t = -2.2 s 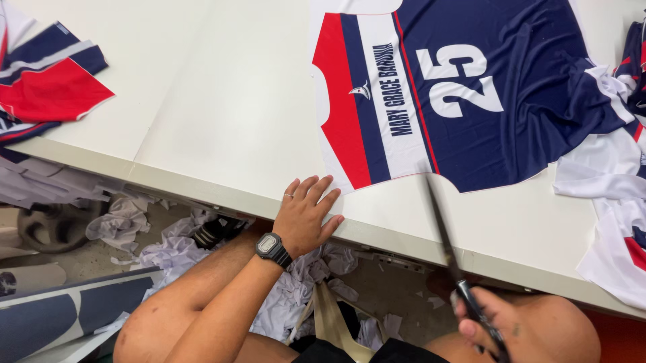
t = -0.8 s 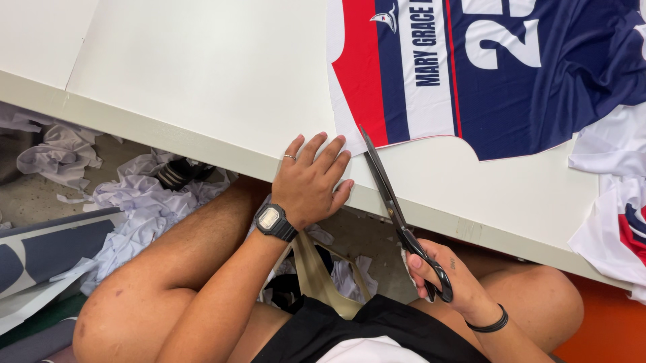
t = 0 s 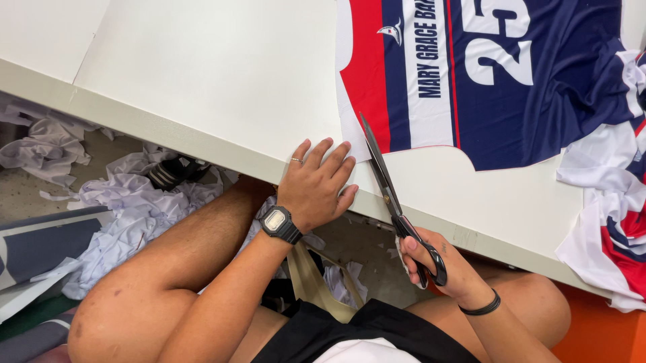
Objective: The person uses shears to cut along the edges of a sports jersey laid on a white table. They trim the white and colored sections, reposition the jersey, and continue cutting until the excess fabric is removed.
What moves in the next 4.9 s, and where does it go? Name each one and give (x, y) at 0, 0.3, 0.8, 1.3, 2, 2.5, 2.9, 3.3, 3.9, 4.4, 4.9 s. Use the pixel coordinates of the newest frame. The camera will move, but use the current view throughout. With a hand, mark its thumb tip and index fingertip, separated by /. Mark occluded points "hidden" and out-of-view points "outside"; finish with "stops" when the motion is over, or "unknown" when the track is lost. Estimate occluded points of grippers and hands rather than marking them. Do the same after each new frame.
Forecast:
black-handled shears: (396, 210) (392, 205) (392, 205) (390, 189) (390, 184) (389, 178) (385, 161) (385, 162) (379, 146) (494, 175) (545, 167)
navy, red and white number 25 jersey panel: (487, 50) (487, 49) (487, 48) (487, 44) (489, 45) (490, 43) (492, 44) (492, 43) (492, 46) (538, 68) (538, 68)
white fabric strip offcut: hidden hidden hidden hidden hidden hidden hidden (349, 127) (349, 128) (221, 123) (99, 304)
left hand: (353, 185)/(349, 159) (353, 185)/(348, 157) (353, 185)/(348, 158) (353, 187)/(348, 160) (353, 187)/(348, 160) (354, 187)/(348, 159) (354, 188)/(348, 160) (354, 187)/(349, 159) (354, 187)/(348, 160) (195, 131)/(198, 131) (58, 256)/(46, 251)
right hand: (408, 235)/(405, 255) (403, 232)/(403, 252) (398, 231)/(407, 251) (404, 208)/(399, 231) (404, 201)/(401, 225) (404, 194)/(399, 219) (401, 176)/(398, 203) (394, 178)/(399, 202) (387, 163)/(395, 183) (477, 214)/(500, 225) (506, 192)/(524, 194)

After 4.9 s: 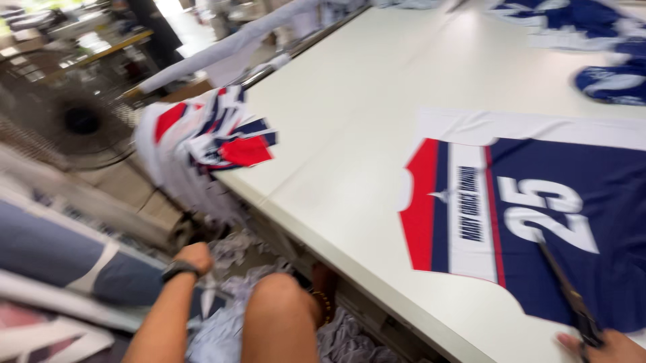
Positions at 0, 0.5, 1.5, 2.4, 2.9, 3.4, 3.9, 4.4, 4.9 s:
black-handled shears: (572, 298) (590, 238) (590, 241) (482, 254) (441, 335) (430, 324) (430, 321) (433, 321) (439, 325)
navy, red and white number 25 jersey panel: (540, 212) (540, 212) (535, 227) (429, 166) (418, 183) (410, 184) (409, 189) (407, 188) (412, 189)
left hand: (210, 254)/(206, 253) (397, 236)/(395, 225) (444, 167)/(444, 148) (349, 177)/(332, 157) (393, 235)/(391, 226) (396, 247)/(393, 246) (395, 248)/(392, 247) stops
right hand: (532, 317)/(565, 332) (535, 293)/(560, 298) (584, 268)/(615, 264) (475, 290)/(495, 282) outside (433, 345)/outside (434, 341)/outside (437, 345)/outside (446, 348)/outside

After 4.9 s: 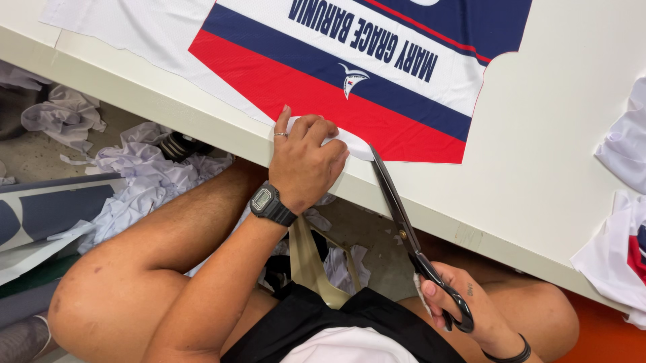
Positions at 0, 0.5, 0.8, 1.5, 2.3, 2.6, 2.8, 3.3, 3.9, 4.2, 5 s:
black-handled shears: (410, 242) (430, 230) (436, 224) (441, 210) (448, 201) (451, 195) (452, 193) (445, 187) (445, 181) (443, 178) (432, 170)
navy, red and white number 25 jersey panel: (368, 32) (374, 29) (384, 30) (394, 28) (402, 27) (403, 28) (405, 27) (399, 28) (396, 27) (396, 23) (399, 21)
left hand: (343, 151)/(335, 154) (342, 154)/(335, 154) (344, 153)/(337, 153) (346, 158)/(331, 135) (346, 160)/(331, 137) (346, 158)/(332, 136) (354, 160)/(330, 132) (349, 158)/(326, 129) (350, 158)/(324, 128) (350, 159)/(323, 124) (354, 162)/(319, 104)
right hand: (424, 279)/(430, 296) (442, 269)/(456, 279) (451, 264)/(469, 270) (467, 249)/(481, 253) (470, 237)/(487, 237) (471, 230)/(494, 229) (481, 227)/(485, 222) (475, 220)/(487, 217) (472, 217)/(483, 211) (474, 209)/(484, 205) (468, 196)/(479, 196)

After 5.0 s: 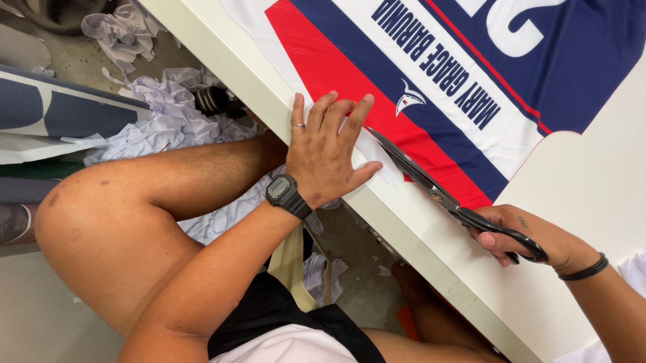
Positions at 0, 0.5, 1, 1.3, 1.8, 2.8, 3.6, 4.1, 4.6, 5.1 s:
black-handled shears: (449, 203) (447, 200) (444, 189) (445, 185) (520, 48) (405, 275) (406, 252) (405, 247) (402, 247) (406, 243)
navy, red and white number 25 jersey panel: (472, 44) (475, 39) (476, 36) (474, 29) (473, 23) (520, 161) (524, 156) stops
left hand: (378, 167)/(368, 96) (379, 167)/(366, 93) (379, 169)/(360, 91) (376, 169)/(356, 93) (315, 29)/(293, 1) (372, 168)/(366, 162) (372, 166)/(367, 161) (372, 164)/(367, 160) (370, 165)/(366, 159) (371, 164)/(370, 152)
right hand: (478, 237)/(487, 243) (469, 234)/(484, 242) (468, 222)/(484, 228) (482, 221)/(492, 224) (497, 99)/(540, 76) (413, 330)/(396, 330) (410, 291)/(401, 302) (404, 284)/(405, 302) (401, 283)/(404, 305) (407, 282)/(409, 306)

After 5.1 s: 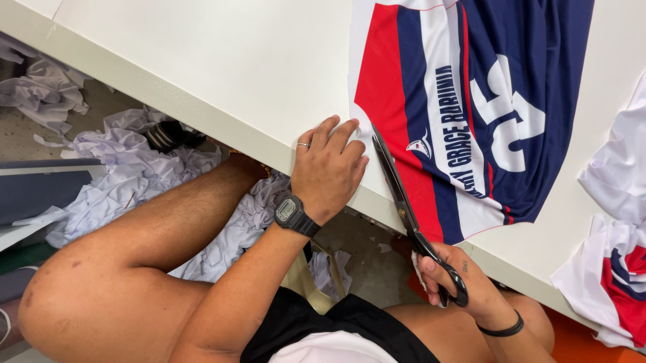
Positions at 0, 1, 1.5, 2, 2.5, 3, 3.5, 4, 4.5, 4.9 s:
black-handled shears: (410, 222) (416, 203) (428, 191) (429, 171) (429, 164) (425, 159) (497, 187) (473, 277) (409, 258) (407, 258)
navy, red and white number 25 jersey panel: (493, 115) (496, 115) (497, 116) (495, 115) (499, 111) (495, 109) (484, 128) (518, 140) (511, 133) (513, 137)
small curved white fabric offcut: hidden hidden (371, 155) (371, 147) (373, 145) (365, 143) hidden hidden hidden hidden
right hand: (420, 257)/(426, 277) (428, 238)/(436, 252) (436, 227)/(454, 240) (448, 205)/(460, 213) (440, 200)/(459, 208) (443, 192)/(458, 199) (489, 235)/(515, 215) (498, 330)/(466, 316) (422, 301)/(409, 309) (422, 300)/(406, 309)

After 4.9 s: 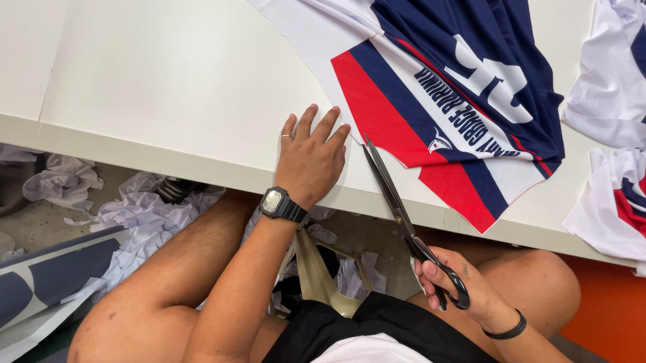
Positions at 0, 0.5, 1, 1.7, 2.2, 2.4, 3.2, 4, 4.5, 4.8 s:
black-handled shears: (406, 227) (402, 225) (403, 223) (401, 214) (398, 211) (398, 210) (386, 200) (377, 185) (375, 172) (375, 166)
right hand: (426, 261)/(418, 274) (417, 257)/(418, 275) (415, 256)/(421, 274) (419, 241)/(417, 261) (408, 243)/(422, 264) (415, 236)/(420, 261) (397, 223)/(407, 252) (387, 207)/(393, 233) (383, 196)/(393, 222) (389, 187)/(390, 214)

